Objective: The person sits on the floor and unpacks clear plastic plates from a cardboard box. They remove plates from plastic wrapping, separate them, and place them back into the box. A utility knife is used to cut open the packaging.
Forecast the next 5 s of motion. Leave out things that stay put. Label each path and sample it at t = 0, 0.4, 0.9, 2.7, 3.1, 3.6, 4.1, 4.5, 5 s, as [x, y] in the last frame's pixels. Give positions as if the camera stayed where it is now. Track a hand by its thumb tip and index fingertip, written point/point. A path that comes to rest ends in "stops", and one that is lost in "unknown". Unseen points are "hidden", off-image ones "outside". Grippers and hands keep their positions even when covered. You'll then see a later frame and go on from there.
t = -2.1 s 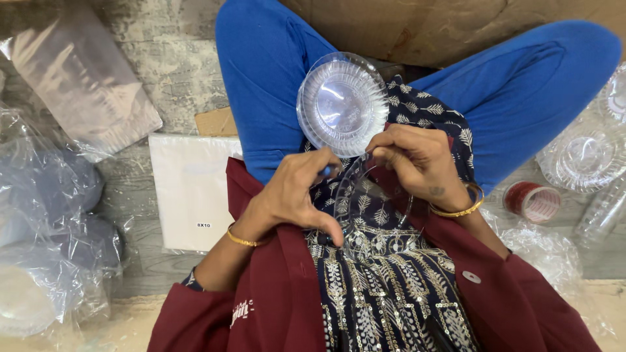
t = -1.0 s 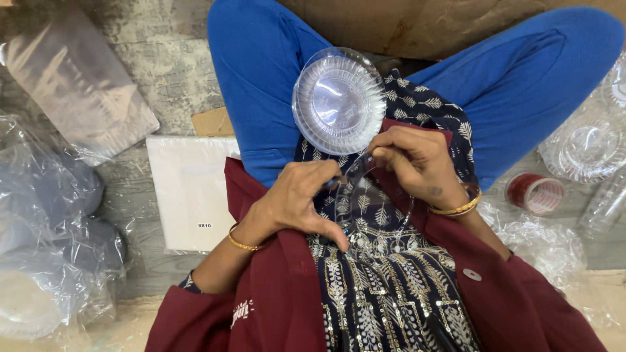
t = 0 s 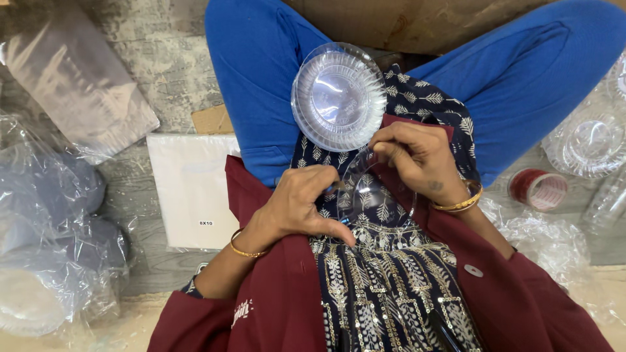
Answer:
stack of clear plastic plates: [338, 97] [338, 97] [338, 97] [321, 96] [316, 73] [321, 62] stops
blue utility knife: [335, 185] [281, 168] [195, 92] [199, 115] stops
clear plastic plate: [377, 192] [393, 154] [331, 88] hidden hidden hidden hidden hidden hidden
left hand: [352, 246]/[330, 188] [290, 175]/[284, 169] [180, 77]/[158, 76] [298, 104]/[290, 81] [291, 94]/[288, 74] [301, 83]/[296, 66] stops
right hand: [379, 144]/[375, 143] [419, 92]/[413, 93] [349, 73]/[356, 54] outside outside outside outside outside outside

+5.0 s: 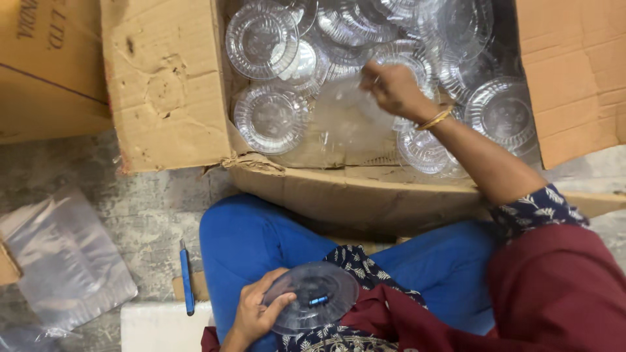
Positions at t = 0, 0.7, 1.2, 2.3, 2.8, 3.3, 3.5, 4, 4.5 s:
stack of clear plastic plates: [312, 297] [281, 282] [327, 322] [283, 346] outside outside outside outside outside
small bunch of clear plastic plates: [354, 115] [381, 299] [339, 344] hidden hidden hidden hidden hidden hidden
left hand: [292, 294]/[287, 273] [266, 302]/[251, 282] [272, 331]/[280, 306] outside outside outside outside outside outside
right hand: [362, 80]/[362, 74] [423, 267]/[429, 253] [381, 316]/[382, 290] [310, 338]/[311, 314] outside/[327, 349] outside outside outside/[309, 351] outside

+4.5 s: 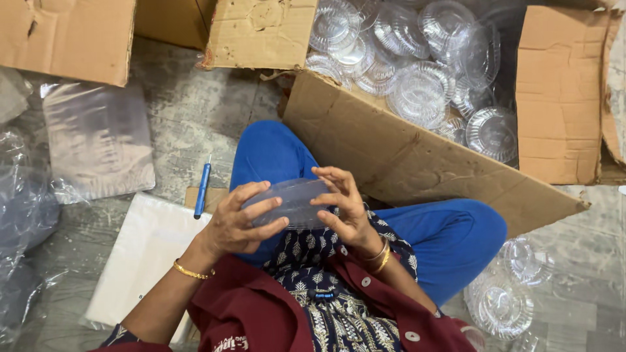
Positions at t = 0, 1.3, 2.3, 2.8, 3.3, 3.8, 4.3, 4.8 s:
stack of clear plastic plates: [291, 204] [284, 191] [282, 189] [278, 184] [277, 189] [272, 191] [266, 206] [243, 187]
left hand: [273, 222]/[286, 221] [256, 198]/[266, 193] [253, 198]/[262, 192] [250, 191]/[258, 185] [249, 198]/[259, 192] [248, 201]/[250, 194] [246, 210]/[234, 196] [232, 199]/[219, 175]
right hand: [318, 213]/[312, 205] [616, 274]/[608, 263] unknown

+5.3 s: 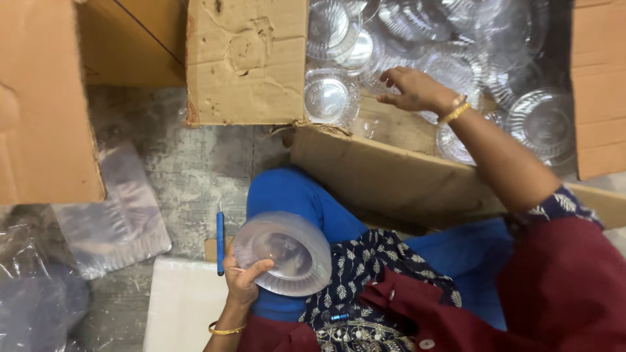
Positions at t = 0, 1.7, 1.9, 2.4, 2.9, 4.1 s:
clear ribbed plastic plate: [329, 99] [329, 99] [329, 99] [332, 103] [448, 34] [517, 95]
left hand: [271, 261]/[259, 232] [273, 257]/[263, 231] [273, 257]/[264, 230] [273, 255]/[263, 228] [273, 255]/[259, 231] [271, 264]/[253, 249]

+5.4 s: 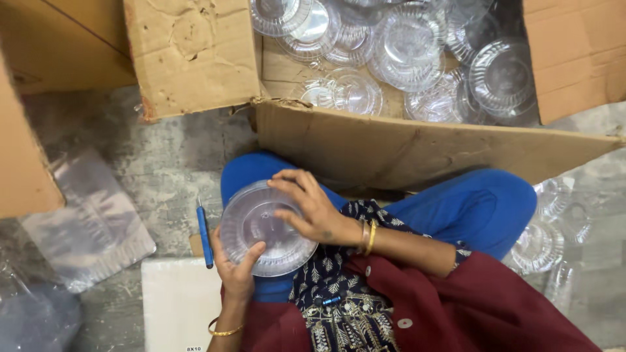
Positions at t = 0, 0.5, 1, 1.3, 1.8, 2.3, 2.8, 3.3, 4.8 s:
stack of clear plastic plates: [268, 229] [270, 225] [264, 229] [266, 229] [283, 224] [281, 230] [281, 226] stops
clear plastic plate: hidden hidden hidden [324, 127] [283, 220] [281, 227] [298, 221] [295, 223] [314, 235]
left hand: [261, 248]/[231, 221] [255, 238]/[231, 215] [251, 239]/[227, 216] [254, 237]/[229, 213] [243, 234]/[236, 215] [240, 236]/[241, 216] [241, 236]/[238, 216] [248, 235]/[238, 216] [258, 238]/[236, 222]

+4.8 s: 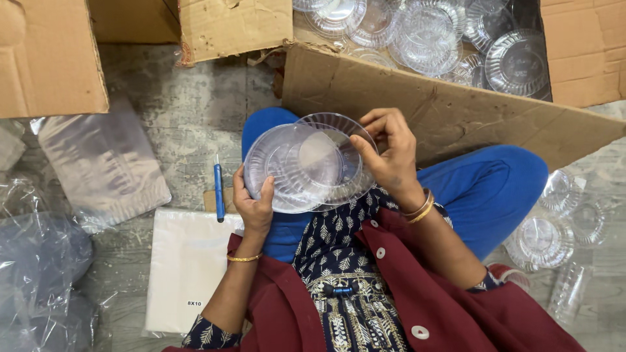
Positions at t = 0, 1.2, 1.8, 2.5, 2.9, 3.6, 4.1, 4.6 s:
stack of clear plastic plates: [292, 168] [293, 170] [293, 171] [288, 181] [289, 176] [291, 218] [296, 223] [295, 228]
clear plastic plate: [327, 161] [416, 124] [320, 167] [289, 182] [289, 176] hidden hidden hidden
clear plastic plate: hidden hidden hidden hidden hidden [290, 217] [258, 221] [269, 230]
left hand: [270, 179]/[251, 163] [272, 184]/[249, 166] [270, 187]/[248, 167] [237, 212]/[241, 163] [276, 193]/[246, 166] [262, 223]/[242, 206] [208, 231]/[205, 226] [216, 233]/[205, 229]
right hand: [354, 135]/[364, 127] [456, 109]/[463, 101] [354, 149]/[375, 144] [319, 162]/[338, 157] [318, 175]/[335, 140] [323, 191]/[310, 173] [316, 205]/[317, 185] [333, 203]/[317, 192]

